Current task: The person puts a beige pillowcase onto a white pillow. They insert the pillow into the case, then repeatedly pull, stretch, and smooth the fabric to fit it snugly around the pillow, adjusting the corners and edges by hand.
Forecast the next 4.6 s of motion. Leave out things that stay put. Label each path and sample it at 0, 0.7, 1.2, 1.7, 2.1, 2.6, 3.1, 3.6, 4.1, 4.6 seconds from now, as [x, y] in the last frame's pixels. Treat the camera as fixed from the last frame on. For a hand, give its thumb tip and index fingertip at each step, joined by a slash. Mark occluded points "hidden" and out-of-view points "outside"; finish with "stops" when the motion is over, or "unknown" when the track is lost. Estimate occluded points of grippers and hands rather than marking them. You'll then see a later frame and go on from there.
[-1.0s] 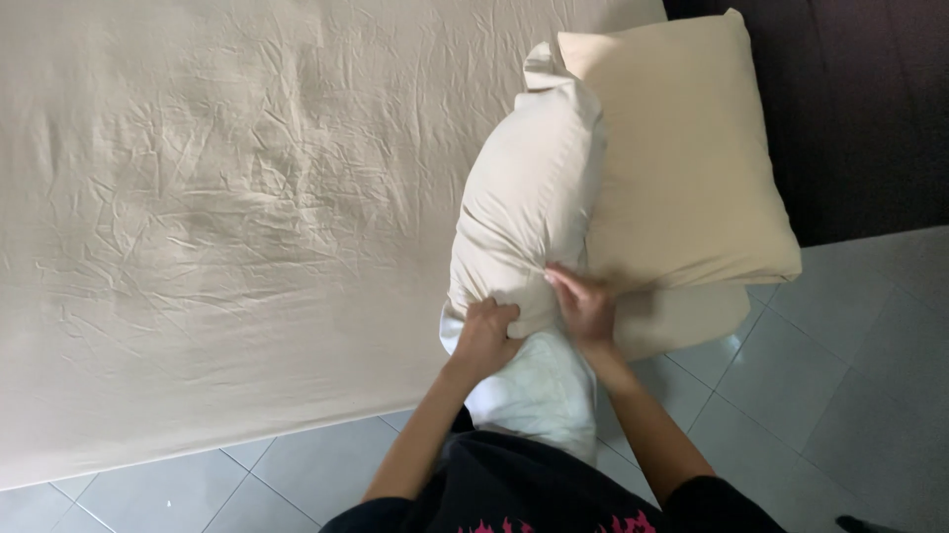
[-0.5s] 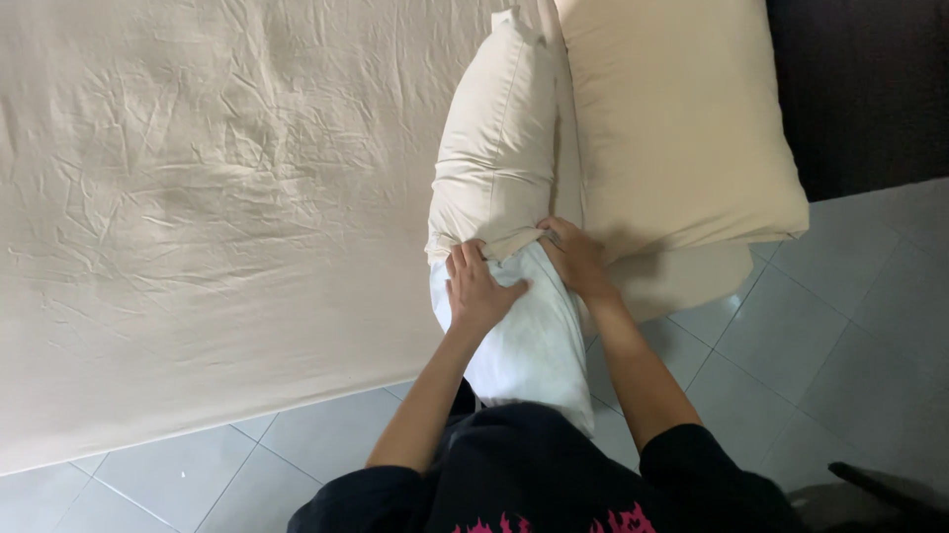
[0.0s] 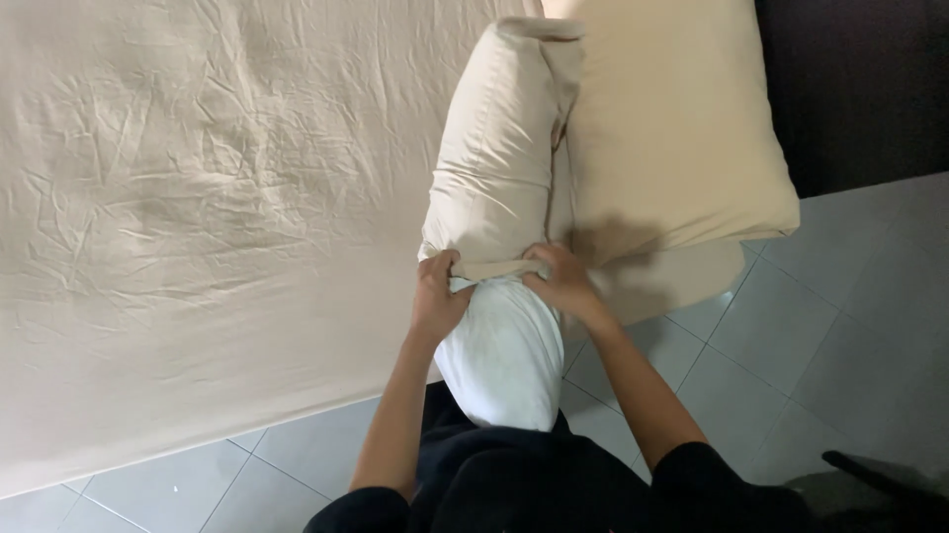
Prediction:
beige pillowcase: [497, 155] [450, 140] [533, 205] [528, 230] [532, 220] [526, 217] [528, 210] [534, 203] [514, 224] [523, 228]
white pillow: [501, 348] [430, 333] [463, 376] [443, 398] [458, 389] [452, 383] [458, 365] [460, 355] [454, 364] [455, 384]
left hand: [473, 291]/[457, 265] [415, 257]/[370, 255] [434, 301]/[446, 257] [403, 226]/[417, 238] [456, 242]/[461, 252] [463, 190]/[462, 186] [440, 173]/[475, 203] [471, 199]/[481, 214] [440, 250]/[443, 249] [424, 227]/[431, 230]
right hand: [524, 279]/[526, 260] [492, 255]/[487, 265] [529, 331]/[535, 320] [508, 396]/[495, 376] [501, 262]/[505, 236] [493, 317]/[486, 315] [508, 208]/[505, 191] [503, 209]/[500, 195] [533, 260]/[541, 213] [527, 304]/[525, 297]

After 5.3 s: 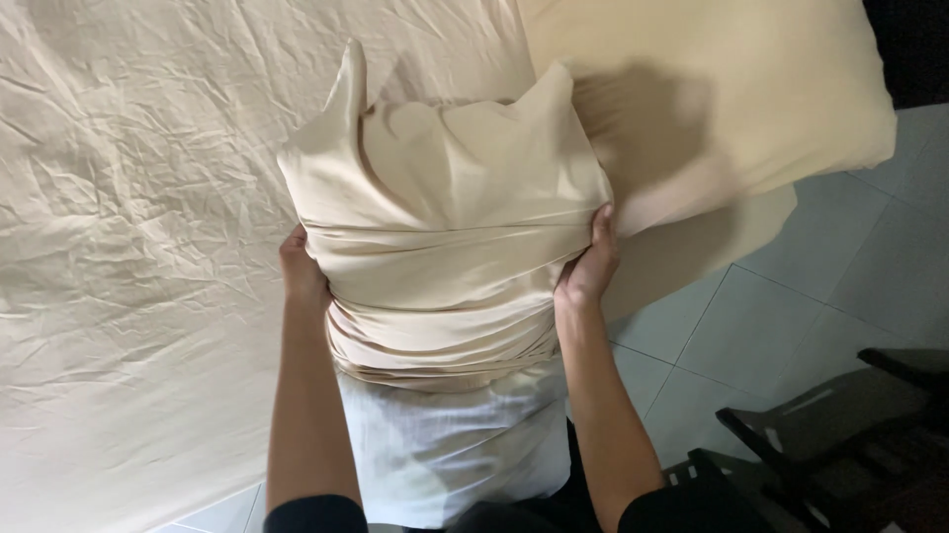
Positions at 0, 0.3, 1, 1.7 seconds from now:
beige pillowcase: [449, 237] [456, 234] [455, 248] [479, 246]
white pillow: [452, 441] [441, 437] [419, 443] [440, 446]
left hand: [319, 226]/[324, 224] [502, 269]/[489, 229] [535, 321]/[534, 314] [372, 176]/[389, 192]
right hand: [606, 211]/[600, 198] [585, 248]/[586, 241] [585, 259]/[574, 261] [537, 266]/[570, 227]

